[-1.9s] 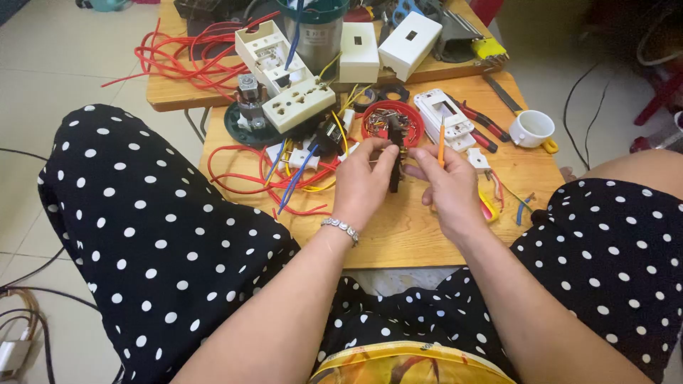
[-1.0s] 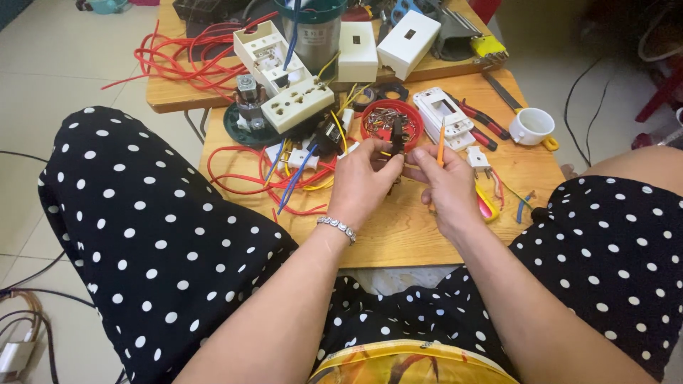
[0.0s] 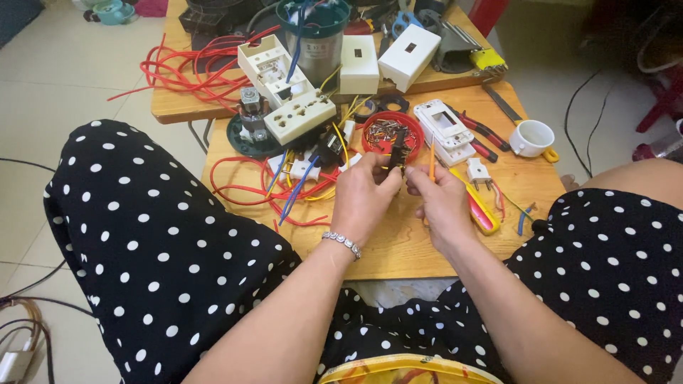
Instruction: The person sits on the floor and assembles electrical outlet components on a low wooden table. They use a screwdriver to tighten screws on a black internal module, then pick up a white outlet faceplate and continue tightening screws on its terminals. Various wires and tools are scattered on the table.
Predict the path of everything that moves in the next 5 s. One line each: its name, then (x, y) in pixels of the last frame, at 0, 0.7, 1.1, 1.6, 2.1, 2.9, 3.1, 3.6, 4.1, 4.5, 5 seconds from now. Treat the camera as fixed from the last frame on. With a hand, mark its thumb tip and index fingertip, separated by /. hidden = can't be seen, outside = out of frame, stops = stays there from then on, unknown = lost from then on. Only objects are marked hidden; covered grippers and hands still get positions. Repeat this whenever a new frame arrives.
black outlet module with brass terminals: (397, 160) (398, 162) (399, 173) (398, 181) (397, 180) (394, 177) (394, 173) (389, 171) (388, 163) (390, 166) (386, 173)
thin orange screwdriver: (431, 173) (432, 168) (432, 170) (433, 172) (428, 173) (425, 173) (426, 173) (416, 182) stops
left hand: (397, 174)/(391, 167) (401, 175)/(393, 166) (401, 178)/(394, 172) (397, 180)/(392, 177) (396, 179)/(393, 178) (393, 177)/(390, 174) (392, 174)/(389, 172) (380, 161)/(383, 163) (376, 159)/(371, 151) (387, 164)/(384, 154) (382, 168)/(377, 162)
right hand: (408, 170)/(411, 173) (415, 170)/(415, 172) (412, 167)/(416, 168) (411, 169)/(415, 172) (409, 172)/(411, 177) (408, 178)/(408, 178) (407, 170)/(406, 171) (403, 172)/(402, 175) (397, 179)/(398, 175) (399, 182)/(399, 176) (396, 186)/(400, 171)

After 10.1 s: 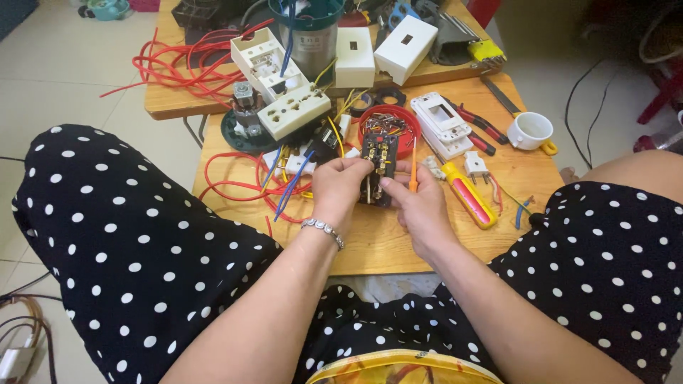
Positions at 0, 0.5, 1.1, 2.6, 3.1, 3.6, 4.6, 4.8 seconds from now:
black outlet module with brass terminals: (378, 167) (376, 166) (375, 169) (372, 154) stops
thin orange screwdriver: (413, 182) (412, 179) (411, 180) (403, 186) (397, 183) (398, 181) (398, 178) (401, 188)
right hand: (385, 181)/(394, 167) (385, 179)/(393, 163) (385, 181)/(390, 165) (403, 200)/(397, 177) (402, 196)/(395, 181) (406, 189)/(397, 173) (408, 185)/(399, 176) (407, 180)/(401, 178)

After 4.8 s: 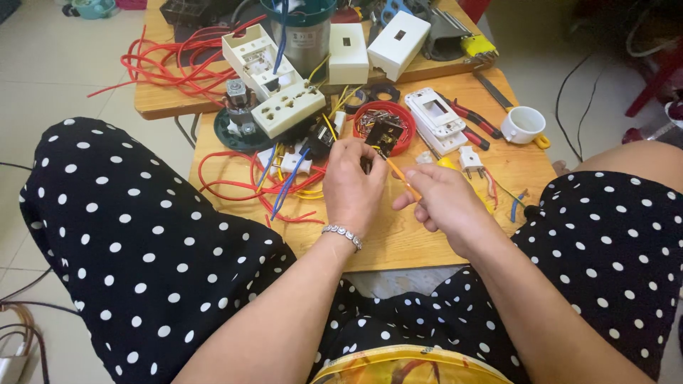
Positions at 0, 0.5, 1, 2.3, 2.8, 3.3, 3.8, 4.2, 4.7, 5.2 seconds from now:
black outlet module with brass terminals: (379, 145) (380, 144) (383, 149) (373, 173) (374, 170) (373, 161) stops
left hand: (378, 161)/(373, 161) (380, 161)/(374, 160) (381, 163)/(375, 161) (386, 162)/(365, 156) (375, 160)/(362, 155) (367, 160)/(359, 147) (367, 160)/(361, 141) (368, 153)/(365, 144) stops
right hand: (412, 174)/(404, 173) (414, 167)/(407, 172) (409, 172)/(407, 174) (409, 187)/(409, 174) (409, 188)/(407, 174) (411, 184)/(408, 170) stops

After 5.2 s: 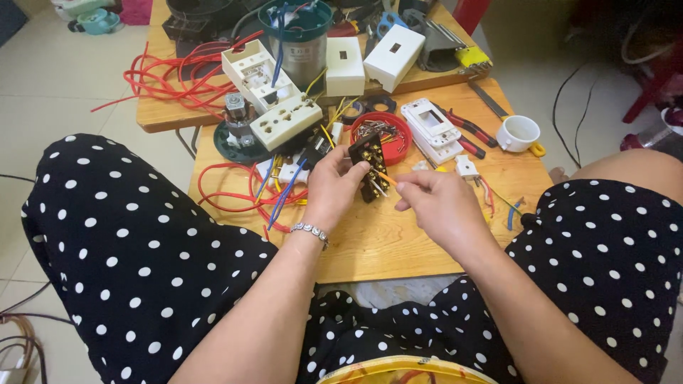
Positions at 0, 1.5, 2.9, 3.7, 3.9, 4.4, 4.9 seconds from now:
thin orange screwdriver: (399, 187) (410, 205) (409, 206) (400, 197) (400, 197) (406, 207) (398, 199)
right hand: (407, 192)/(399, 185) (404, 191)/(393, 196) (403, 187)/(388, 192) (398, 204)/(392, 192) (397, 204)/(391, 194) (395, 193)/(382, 193) (396, 196)/(388, 193)

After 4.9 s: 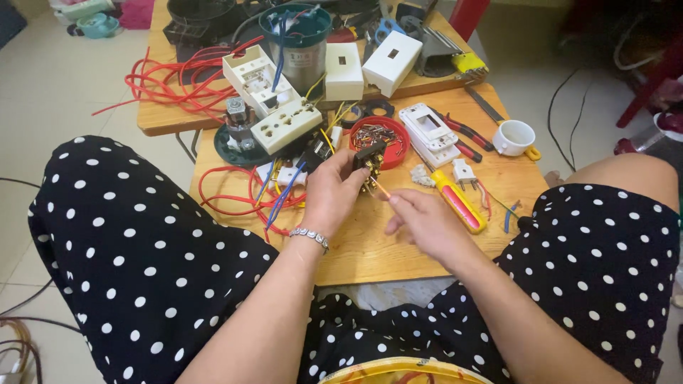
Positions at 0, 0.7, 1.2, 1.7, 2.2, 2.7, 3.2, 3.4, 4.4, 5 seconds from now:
black outlet module with brass terminals: (368, 167) (370, 169) (369, 169) (371, 169) (371, 168) (372, 169) (369, 166) (359, 165) (358, 156) (369, 161)
thin orange screwdriver: (395, 203) (397, 209) (395, 206) (396, 205) (399, 217) (402, 219) (404, 215) (425, 206) hidden (402, 185)
left hand: (365, 175)/(365, 167) (368, 178)/(369, 171) (368, 178)/(368, 170) (368, 180)/(368, 171) (367, 179)/(368, 171) (366, 180)/(369, 172) (365, 174)/(364, 163) (357, 159)/(351, 155) (336, 145)/(336, 153) (352, 163)/(336, 133)
right hand: (393, 199)/(385, 197) (387, 199)/(380, 198) (389, 197)/(385, 198) (390, 203)/(382, 205) (385, 196)/(376, 202) (387, 197)/(373, 202) (389, 192)/(376, 201) (411, 180)/(402, 182) (410, 200)/(403, 180) (417, 180)/(414, 168)

